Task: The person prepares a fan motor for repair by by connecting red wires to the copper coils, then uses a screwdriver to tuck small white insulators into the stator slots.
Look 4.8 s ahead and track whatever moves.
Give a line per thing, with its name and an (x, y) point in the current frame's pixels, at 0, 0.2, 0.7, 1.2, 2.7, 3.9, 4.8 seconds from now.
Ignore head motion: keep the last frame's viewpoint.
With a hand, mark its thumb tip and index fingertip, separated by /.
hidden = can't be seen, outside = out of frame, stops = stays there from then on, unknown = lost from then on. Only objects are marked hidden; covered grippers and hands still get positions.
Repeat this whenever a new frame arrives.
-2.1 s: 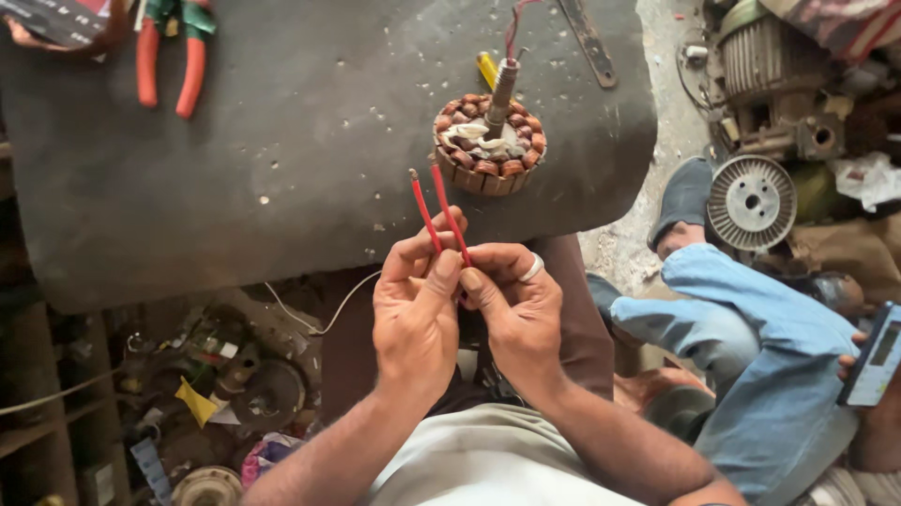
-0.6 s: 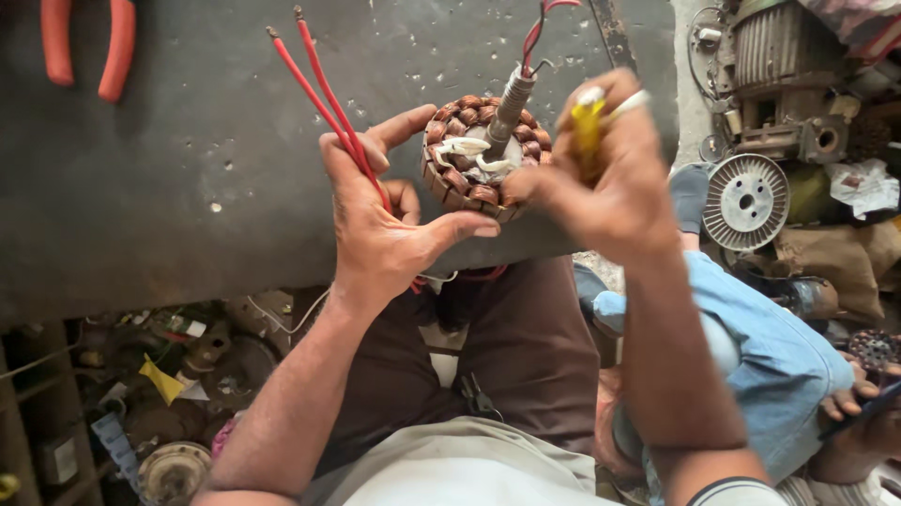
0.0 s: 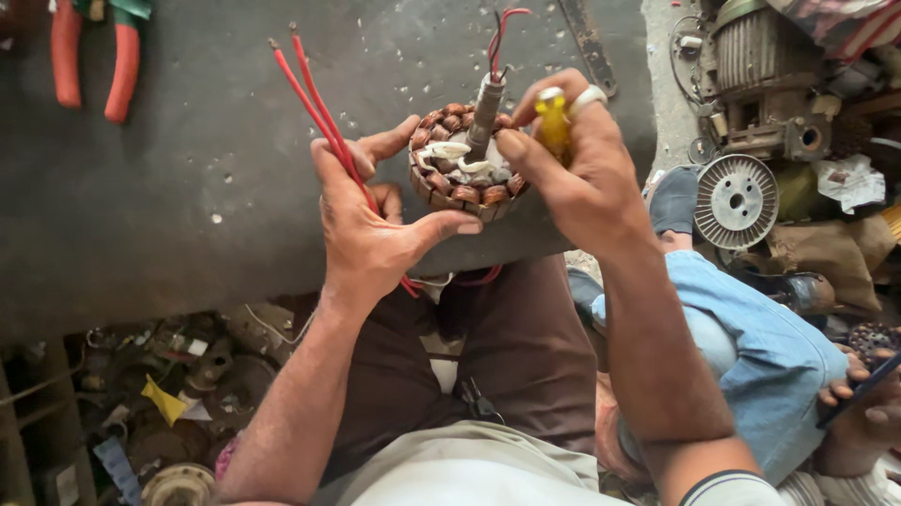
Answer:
yellow-handled screwdriver: (553, 124) (590, 170) (630, 169) (624, 203) (574, 195) (590, 193) (578, 154)
right hand: (504, 139)/(525, 115) (527, 182)/(524, 159) (592, 193)/(591, 162) (613, 209)/(657, 176) (541, 198)/(589, 183) (556, 197)/(602, 181) (542, 163)/(589, 138)

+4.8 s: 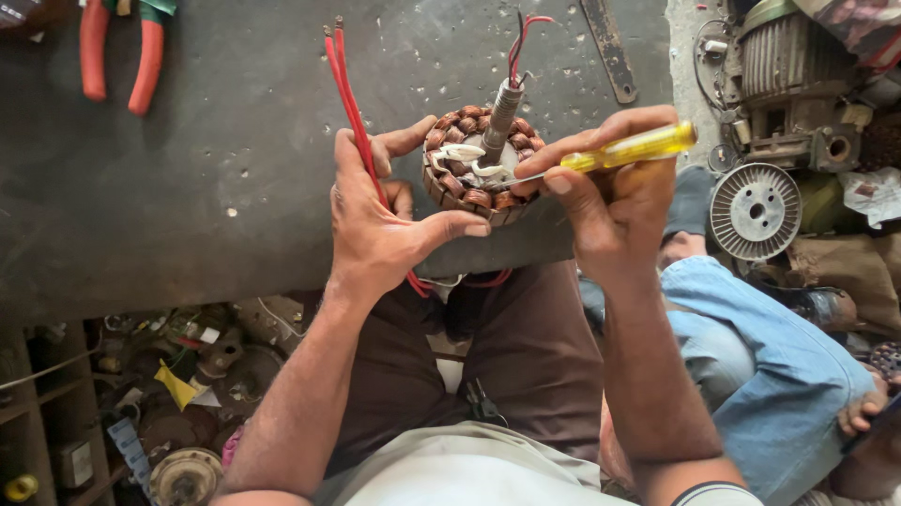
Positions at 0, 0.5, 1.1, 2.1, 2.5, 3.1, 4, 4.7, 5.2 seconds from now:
yellow-handled screwdriver: (594, 160) (609, 175) (603, 187) (594, 221) (595, 200) (590, 162) (592, 214) (600, 161) (598, 221)
right hand: (556, 168)/(606, 144) (577, 183)/(624, 160) (561, 188)/(614, 176) (555, 218)/(604, 208) (556, 198)/(607, 187) (546, 170)/(594, 151) (555, 211)/(605, 195) (555, 174)/(604, 145) (560, 218)/(609, 207)

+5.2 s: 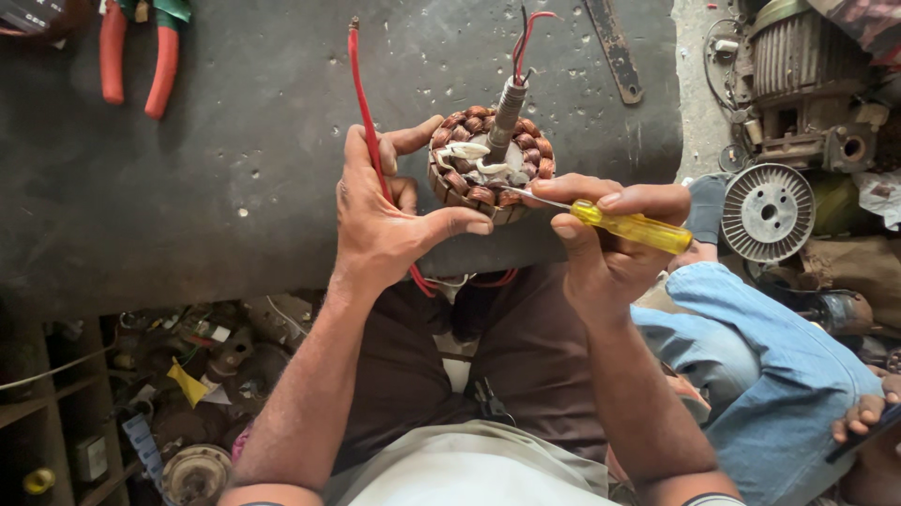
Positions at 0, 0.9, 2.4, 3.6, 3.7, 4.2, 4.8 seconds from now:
fan motor stator with copper coils: (490, 162) (487, 165) (511, 162) stops
yellow-handled screwdriver: (600, 218) (593, 195) (526, 103) stops
red test lead wire: (370, 134) (371, 135) (383, 180) (398, 17) (402, 27) (418, 36) (435, 43)
red test lead wire: (372, 132) (372, 133) (391, 178) (537, 240) (537, 238) (535, 243) (529, 250)
left hand: (481, 216)/(391, 165) (482, 219)/(401, 153) (401, 213)/(420, 213) (378, 50)/(364, 29) (386, 56)/(376, 35) (398, 58)/(390, 40) (417, 66)/(408, 48)
right hand: (564, 216)/(613, 205) (561, 195)/(604, 180) (492, 267)/(504, 250) (545, 272)/(554, 242) (545, 270)/(551, 240) (544, 274)/(549, 244) (537, 282)/(541, 252)

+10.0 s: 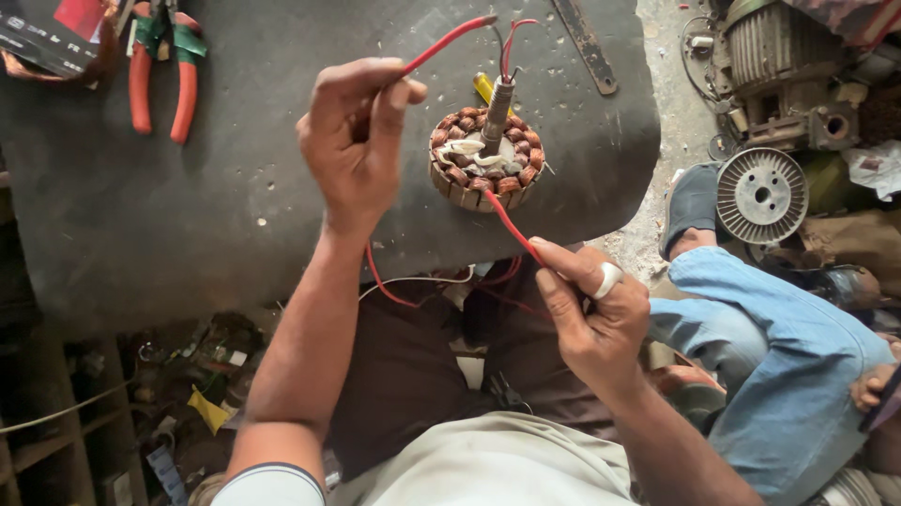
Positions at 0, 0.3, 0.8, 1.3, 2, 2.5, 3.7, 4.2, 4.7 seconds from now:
fan motor stator with copper coils: (486, 156) (486, 156) (486, 156) (463, 160) stops
red test lead wire: (414, 65) (392, 218) (346, 227) (343, 158) (340, 151) (347, 150) (346, 146) stops
red test lead wire: (522, 240) (470, 254) (353, 227) (347, 157) (343, 150) (349, 149) (351, 144) stops
left hand: (395, 82)/(386, 67) (391, 247)/(397, 211) (370, 250)/(398, 241) (453, 203)/(370, 174) (460, 204)/(371, 177) (463, 201)/(377, 173) (454, 198)/(379, 172) stops
right hand: (543, 270)/(540, 244) (494, 296)/(508, 272) (473, 254)/(490, 244) (471, 174)/(506, 143) (492, 150)/(529, 107) (492, 144)/(531, 90) (530, 156)/(511, 124) (501, 194)/(491, 158) (494, 186)/(477, 151)

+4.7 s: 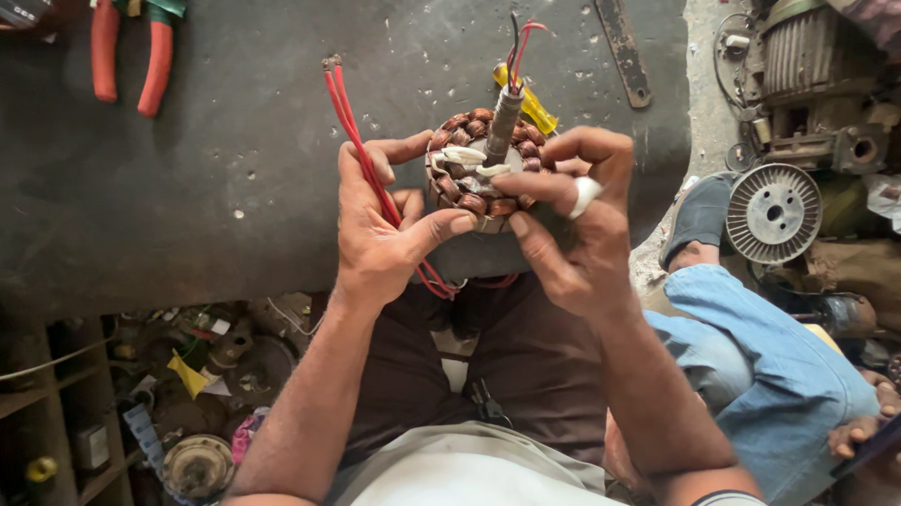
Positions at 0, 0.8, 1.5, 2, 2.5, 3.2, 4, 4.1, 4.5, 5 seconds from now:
fan motor stator with copper coils: (487, 169) (483, 166) (480, 169) (477, 172) (473, 173) (471, 173) stops
yellow-handled screwdriver: (536, 114) (667, 96) (595, 210) (585, 214) (576, 218) (572, 158) (583, 209) (581, 210) (566, 226) (567, 175)
left hand: (461, 216)/(390, 175) (463, 209)/(384, 177) (459, 209)/(384, 178) (457, 211)/(384, 180) (455, 213)/(380, 183) (453, 213)/(377, 181) stops
right hand: (514, 211)/(503, 173) (629, 113)/(663, 86) (549, 191)/(580, 180) (543, 200)/(572, 190) (535, 203)/(563, 197) (528, 178)/(548, 153) (533, 202)/(563, 193) (532, 204)/(563, 189) (521, 212)/(551, 201) (520, 183)/(551, 167)

